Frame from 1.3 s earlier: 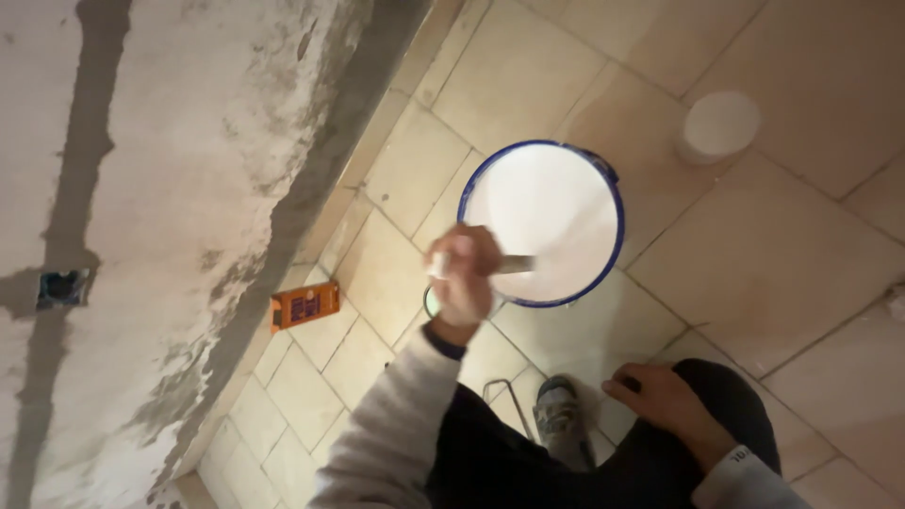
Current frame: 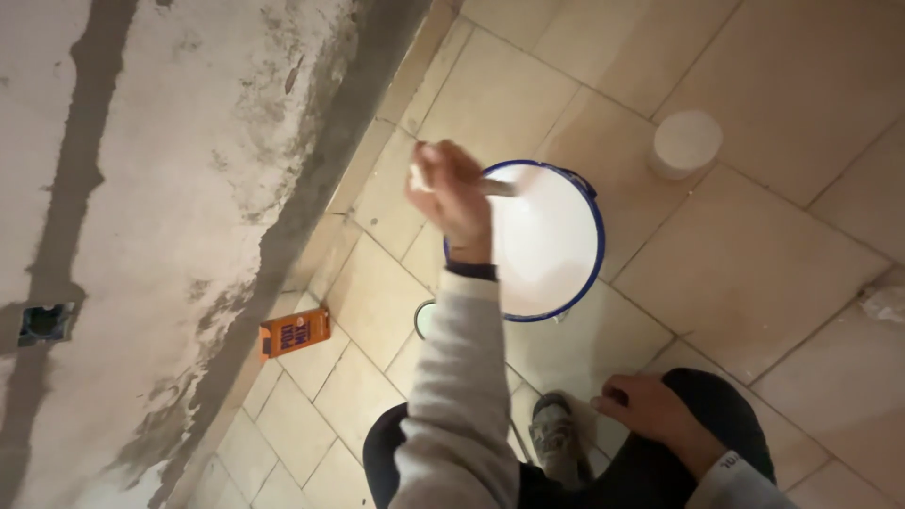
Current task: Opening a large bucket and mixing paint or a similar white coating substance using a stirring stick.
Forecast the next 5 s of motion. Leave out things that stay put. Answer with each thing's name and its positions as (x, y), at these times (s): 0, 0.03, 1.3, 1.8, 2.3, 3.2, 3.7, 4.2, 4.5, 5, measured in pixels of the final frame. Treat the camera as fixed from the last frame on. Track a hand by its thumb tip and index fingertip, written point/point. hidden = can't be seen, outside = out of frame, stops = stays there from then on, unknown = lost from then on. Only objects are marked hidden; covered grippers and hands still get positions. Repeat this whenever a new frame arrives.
wooden stirring stick: (477, 185) (488, 186) (514, 278) (541, 204) (477, 182) (484, 242) (477, 238) (478, 255) (483, 186) (465, 198)
left hand: (430, 156)/(450, 176) (441, 158)/(460, 182) (471, 262)/(481, 281) (525, 180)/(539, 197) (458, 150)/(477, 172) (458, 200)/(469, 227) (446, 194)/(457, 223) (440, 215)/(451, 238) (464, 162)/(478, 181) (447, 169)/(456, 195)

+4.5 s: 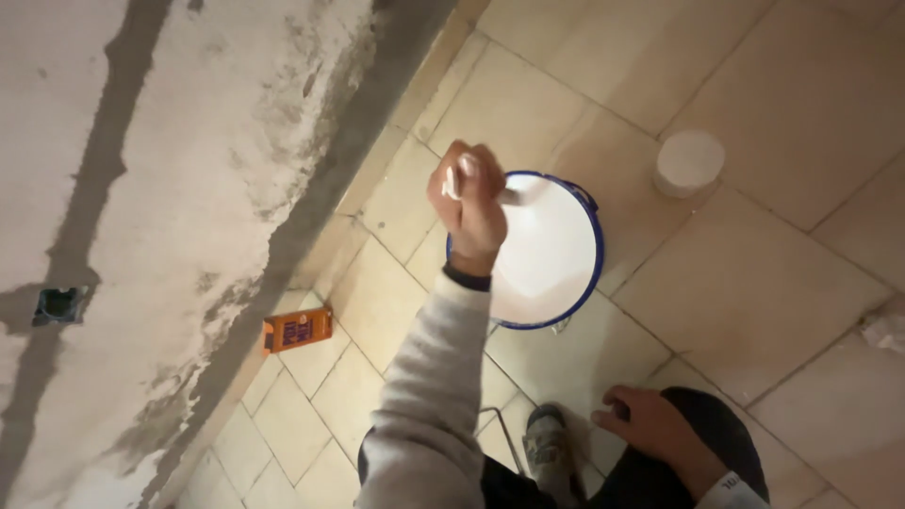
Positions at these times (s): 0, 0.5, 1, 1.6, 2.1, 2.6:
wooden stirring stick: (491, 192) (473, 203) (463, 239) (468, 247) (488, 254) (511, 249)
left hand: (474, 168)/(486, 188) (458, 174)/(465, 200) (446, 206)/(450, 231) (439, 219)/(451, 241) (444, 220)/(461, 243) (465, 221)/(474, 241)

